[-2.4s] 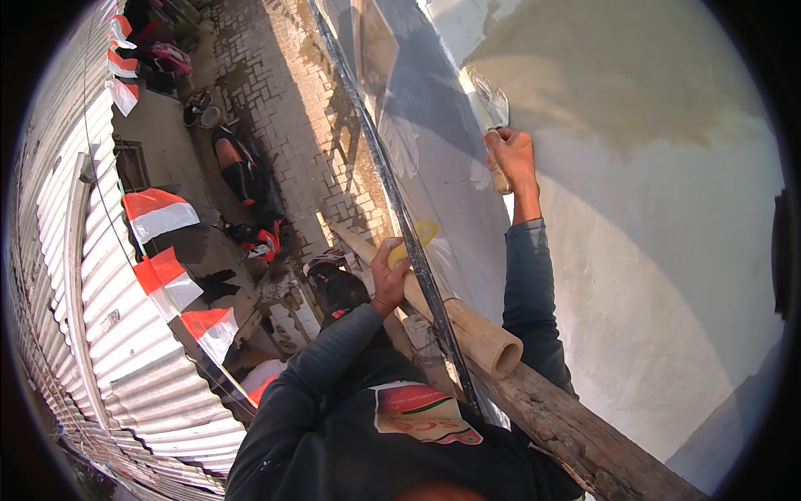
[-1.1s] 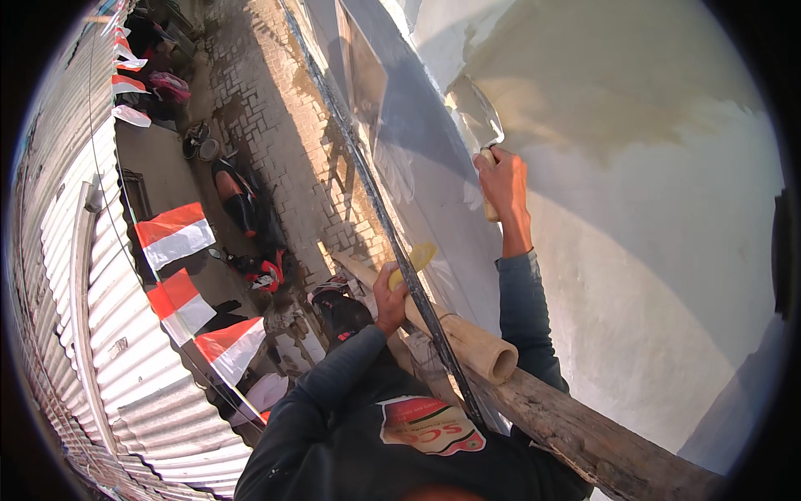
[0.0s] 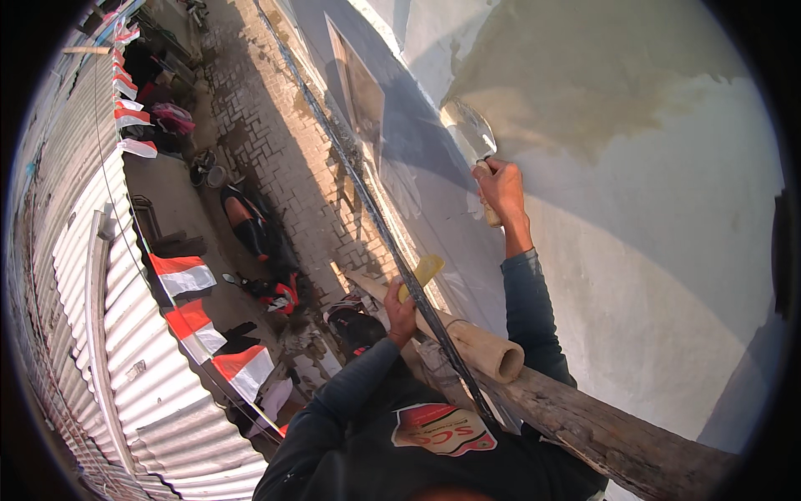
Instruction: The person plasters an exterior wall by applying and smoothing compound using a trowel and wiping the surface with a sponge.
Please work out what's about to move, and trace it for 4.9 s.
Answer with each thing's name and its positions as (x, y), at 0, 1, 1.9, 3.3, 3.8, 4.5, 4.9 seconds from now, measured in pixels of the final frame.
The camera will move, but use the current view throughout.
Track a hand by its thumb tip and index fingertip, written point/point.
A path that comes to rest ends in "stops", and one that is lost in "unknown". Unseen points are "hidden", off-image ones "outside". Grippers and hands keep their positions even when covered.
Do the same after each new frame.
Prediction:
metal trowel with wooden handle: (478, 145) (484, 138) (629, 6) hidden (659, 36) hidden hidden
yellow sponge: (423, 274) (419, 272) (418, 265) stops
left hand: (416, 290)/(410, 275) (413, 286)/(409, 277) (416, 275)/(412, 264) (414, 274)/(410, 264) (418, 271)/(415, 259) (413, 261)/(410, 252) (411, 264)/(411, 255)
right hand: (474, 168)/(479, 176) (479, 165)/(486, 168) (603, 46)/(584, 47) unknown

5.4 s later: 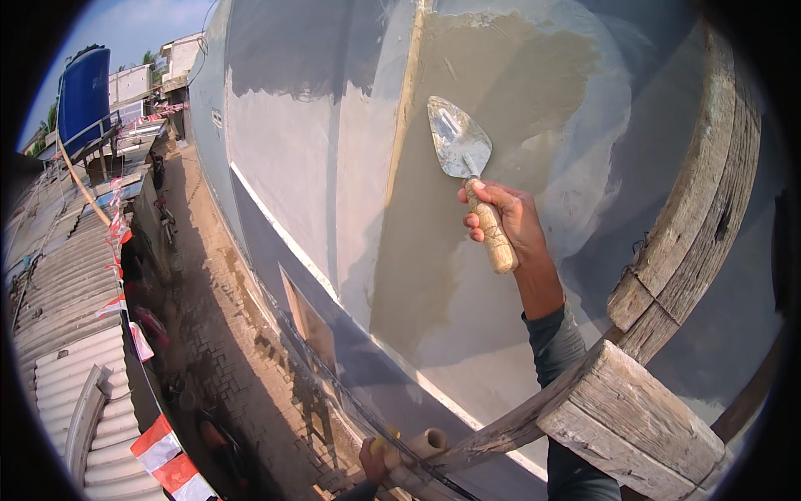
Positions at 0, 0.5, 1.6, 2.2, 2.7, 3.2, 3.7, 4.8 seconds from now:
metal trowel with wooden handle: (468, 163) (429, 153) (410, 182) (432, 246) (488, 402) outside (664, 484) hidden
yellow sponge: (384, 441) (387, 446) (384, 442) (382, 432) (400, 442) (417, 452) stops
left hand: (382, 447)/(379, 441) (379, 447)/(377, 442) (376, 447)/(375, 443) (383, 439)/(378, 431) (392, 439)/(395, 429) (381, 426)/(386, 420) (387, 423)/(393, 418) (389, 421)/(396, 417)
right hand: (479, 182)/(466, 189) (416, 190)/(411, 184) (402, 217)/(396, 227) (443, 290)/(450, 268) (510, 432)/(507, 434) outside outside unknown

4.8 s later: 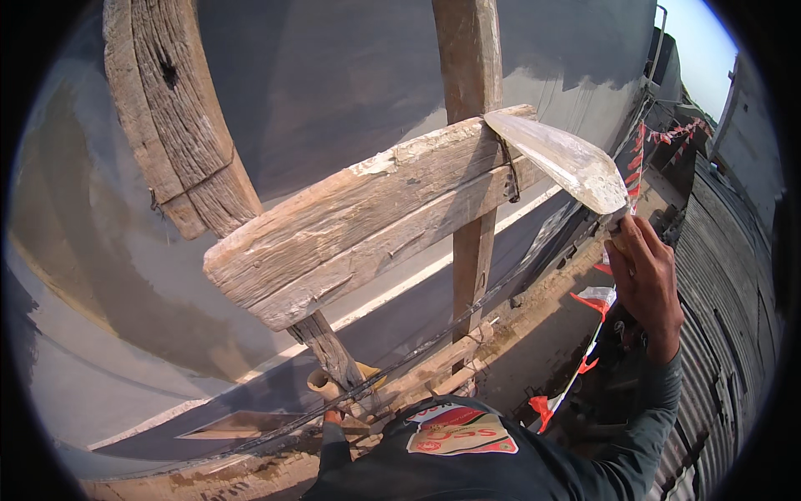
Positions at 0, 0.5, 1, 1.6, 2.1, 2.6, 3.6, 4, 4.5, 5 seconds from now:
metal trowel with wooden handle: (592, 188) (552, 165) (227, 336) (102, 313) (95, 323) (101, 303) (118, 276) (82, 286) (93, 275) (69, 276)
yellow sponge: (364, 372) (349, 375) (334, 379) (335, 388) stops
left hand: (323, 393)/(321, 385) (329, 392)/(324, 385) (342, 385)/(334, 384) (346, 394)/(335, 391) stops
right hand: (613, 251)/(619, 215) (605, 214)/(594, 182) (287, 399)/(280, 368) (115, 333)/(126, 337) (111, 336)/(118, 348) (114, 329)/(123, 338) (125, 313)/(132, 311) (94, 312)/(104, 319) (102, 304)/(114, 310) (76, 301)/(86, 309)

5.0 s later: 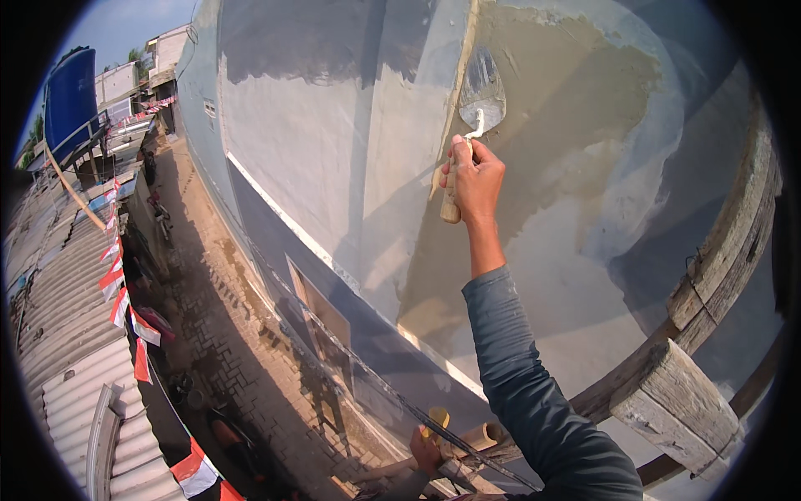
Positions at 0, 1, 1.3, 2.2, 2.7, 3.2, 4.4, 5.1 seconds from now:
metal trowel with wooden handle: (478, 121) (596, 118) (523, 117) (566, 113) (541, 157) (514, 196) (494, 234) (576, 83)
right hand: (458, 137)/(452, 152) (570, 129)/(556, 131) (521, 138)/(507, 140) (543, 142)/(540, 161) (536, 183)/(529, 196) (510, 215)/(505, 228) (492, 263)/(499, 268) (554, 115)/(555, 132)

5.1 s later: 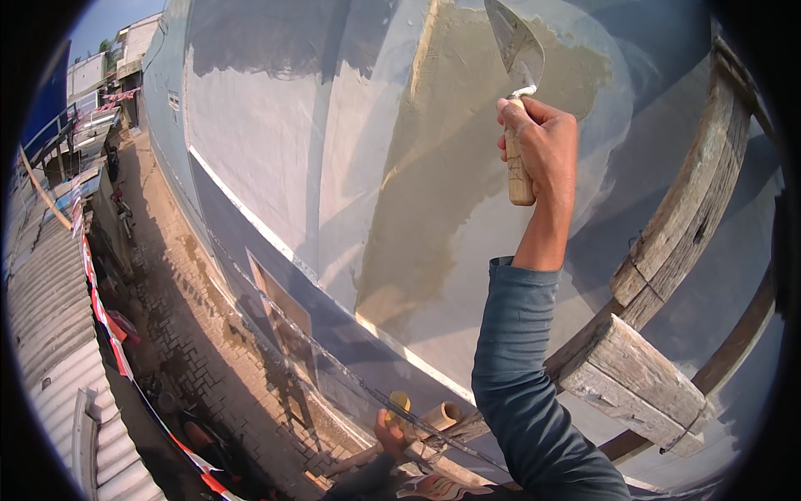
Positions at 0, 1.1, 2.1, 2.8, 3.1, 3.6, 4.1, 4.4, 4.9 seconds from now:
metal trowel with wooden handle: (522, 80) (480, 104) (482, 168) (525, 153) (488, 160) (499, 155) (495, 152) (482, 179) (495, 138)
right hand: (499, 109)/(500, 125) (460, 128)/(461, 145) (460, 193)/(454, 203) (512, 171)/(502, 179) (483, 182)/(476, 201) (490, 179)/(480, 188) (489, 173)/(479, 178) (478, 199)/(476, 216) (494, 155)/(482, 171)

